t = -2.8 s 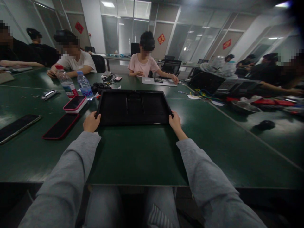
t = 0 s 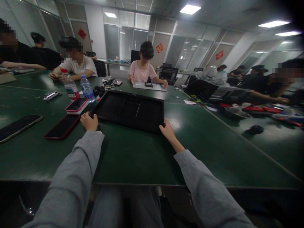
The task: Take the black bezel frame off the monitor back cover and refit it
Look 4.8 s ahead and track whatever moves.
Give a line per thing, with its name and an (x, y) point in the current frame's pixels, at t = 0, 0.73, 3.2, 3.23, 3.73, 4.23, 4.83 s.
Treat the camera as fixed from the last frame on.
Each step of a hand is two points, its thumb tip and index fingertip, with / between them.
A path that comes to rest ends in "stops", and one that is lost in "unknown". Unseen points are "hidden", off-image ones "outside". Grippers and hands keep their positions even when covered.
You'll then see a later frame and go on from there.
black monitor bezel frame: (130, 111) (159, 110) (139, 100) (139, 100) (132, 110) (134, 113) (140, 99)
black monitor back cover: (130, 111) (159, 111) (217, 120) stops
left hand: (95, 115)/(89, 112) (95, 115)/(90, 113) (94, 109)/(89, 107) (94, 109)/(89, 107) (98, 114)/(98, 117) (101, 116)/(100, 117) (94, 110)/(93, 109)
right hand: (160, 124)/(163, 117) (182, 122)/(185, 118) (176, 115)/(183, 107) (176, 115)/(183, 107) (166, 120)/(166, 115) (168, 120)/(168, 118) (172, 115)/(174, 112)

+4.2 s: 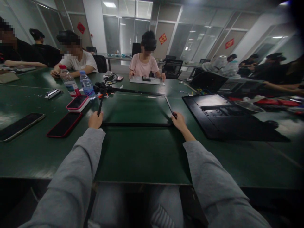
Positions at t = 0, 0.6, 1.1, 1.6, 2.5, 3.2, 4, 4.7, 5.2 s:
black monitor bezel frame: (136, 109) (141, 95) (138, 95) (137, 97) (136, 112) (136, 113) (136, 113) (140, 89) (141, 92)
left hand: (103, 113)/(101, 114) (94, 107)/(94, 106) (99, 109)/(99, 109) (99, 110)/(97, 107) (102, 116)/(99, 115) (102, 117)/(100, 115) (102, 117)/(100, 115) (97, 107)/(90, 100) (99, 108)/(90, 102)
right hand: (171, 116)/(172, 114) (176, 111)/(178, 108) (173, 113)/(174, 111) (172, 113)/(172, 111) (171, 118)/(170, 116) (171, 118)/(170, 116) (171, 118)/(171, 115) (181, 110)/(184, 103) (178, 109)/(182, 107)

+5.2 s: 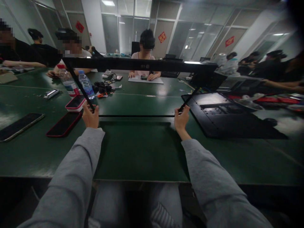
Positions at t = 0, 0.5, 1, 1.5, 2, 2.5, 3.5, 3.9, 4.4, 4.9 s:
black monitor bezel frame: (140, 91) (140, 96) (141, 97) (141, 97) (141, 98) (141, 98) (141, 98) (141, 97) (141, 97) (140, 95)
left hand: (98, 107)/(89, 101) (99, 108)/(91, 103) (100, 109)/(93, 103) (100, 109)/(94, 102) (100, 110)/(95, 104) stops
right hand: (177, 108)/(181, 105) (176, 109)/(180, 107) (176, 110)/(179, 107) (175, 110)/(178, 108) (174, 111)/(177, 109) (173, 112)/(176, 109) stops

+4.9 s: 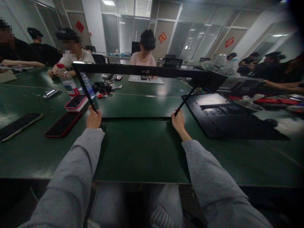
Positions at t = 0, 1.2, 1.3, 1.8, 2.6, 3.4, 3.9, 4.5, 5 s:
black monitor bezel frame: (140, 95) (136, 109) (136, 110) (136, 112) (136, 112) (136, 111) (136, 111) (138, 93) (141, 94)
left hand: (99, 111)/(93, 105) (103, 115)/(101, 114) (103, 115)/(102, 114) (103, 116)/(102, 115) (103, 116)/(100, 113) (102, 115)/(101, 114) (103, 116)/(100, 114) (99, 109)/(95, 103) (99, 108)/(94, 102)
right hand: (173, 113)/(174, 110) (172, 115)/(172, 114) (172, 116)/(171, 114) (171, 117)/(171, 116) (171, 117)/(172, 115) (171, 117)/(172, 115) (171, 117)/(172, 115) (180, 110)/(181, 105) (176, 112)/(177, 108)

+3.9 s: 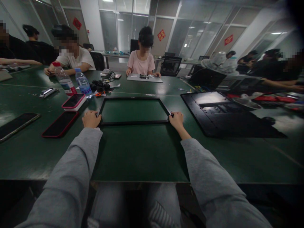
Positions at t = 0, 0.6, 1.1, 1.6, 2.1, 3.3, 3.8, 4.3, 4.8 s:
black monitor bezel frame: (134, 110) (136, 91) (139, 93) (138, 92) (135, 106) (136, 108) (140, 99) (130, 78) (136, 86)
black monitor back cover: (225, 113) (225, 113) (225, 113) (225, 113) (225, 113) (225, 113) (196, 111) (166, 108) (136, 106)
left hand: (101, 115)/(98, 113) (96, 108)/(92, 102) (97, 108)/(92, 101) (98, 109)/(92, 102) (100, 113)/(99, 111) (112, 121)/(109, 119) (110, 117)/(107, 116) (104, 111)/(102, 111) (105, 112)/(101, 111)
right hand: (170, 116)/(170, 114) (178, 109)/(179, 103) (175, 111)/(176, 107) (172, 112)/(174, 108) (172, 112)/(171, 111) (212, 120)/(229, 118) unknown

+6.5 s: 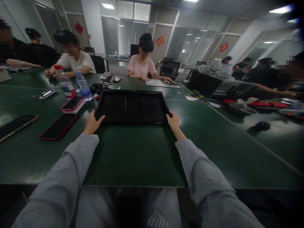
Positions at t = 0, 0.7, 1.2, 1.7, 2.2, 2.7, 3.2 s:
black monitor bezel frame: (133, 106) (130, 109) (130, 109) (129, 109) (129, 109) (129, 109) (126, 110)
black monitor back cover: (133, 107) (130, 109) (130, 109) (129, 109) (129, 109) (129, 110) (126, 110)
left hand: (104, 116)/(97, 109) (96, 116)/(93, 113) (96, 115)/(94, 114) (102, 115)/(98, 108) (112, 120)/(108, 112) (93, 113)/(90, 110) (88, 115)/(83, 111)
right hand: (167, 114)/(167, 111) (166, 115)/(166, 111) (166, 115)/(165, 111) (166, 114)/(169, 108) (156, 116)/(158, 110) (165, 115)/(167, 110) (159, 117)/(161, 110)

